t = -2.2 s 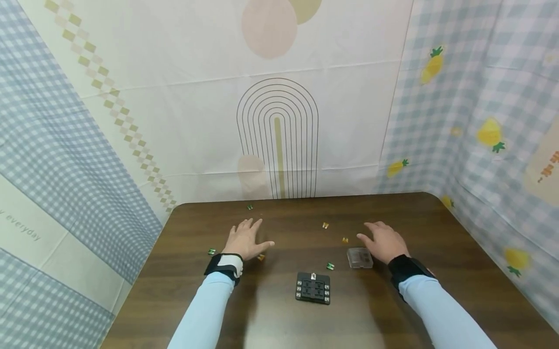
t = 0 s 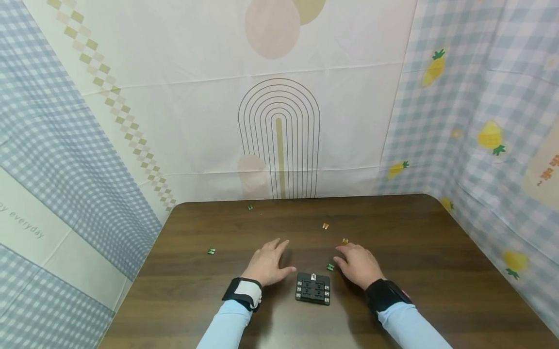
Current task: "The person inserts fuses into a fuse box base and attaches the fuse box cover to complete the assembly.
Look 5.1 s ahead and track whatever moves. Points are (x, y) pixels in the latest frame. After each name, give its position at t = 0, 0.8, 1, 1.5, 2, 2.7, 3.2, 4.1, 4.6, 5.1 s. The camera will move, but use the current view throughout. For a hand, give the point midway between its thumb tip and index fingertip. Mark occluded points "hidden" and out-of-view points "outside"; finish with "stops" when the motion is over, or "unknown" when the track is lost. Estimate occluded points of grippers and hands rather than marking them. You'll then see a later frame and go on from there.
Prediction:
left hand: (293, 253) (304, 264) (306, 268) (309, 274) (311, 275) (310, 276) (309, 276) (311, 281) (314, 284) (314, 290)
right hand: (338, 254) (330, 265) (329, 266) (328, 268) (327, 269) (330, 269) stops

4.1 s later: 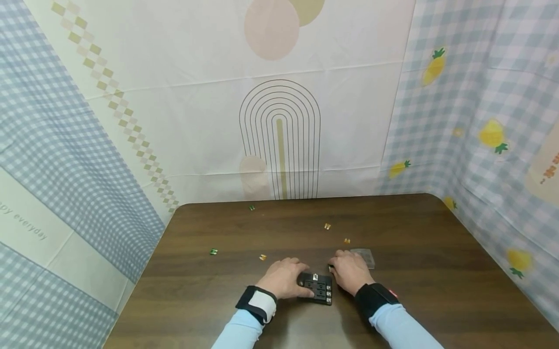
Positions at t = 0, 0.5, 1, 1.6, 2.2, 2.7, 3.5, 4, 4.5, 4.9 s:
left hand: (313, 281) (315, 284) (316, 290) (314, 291) stops

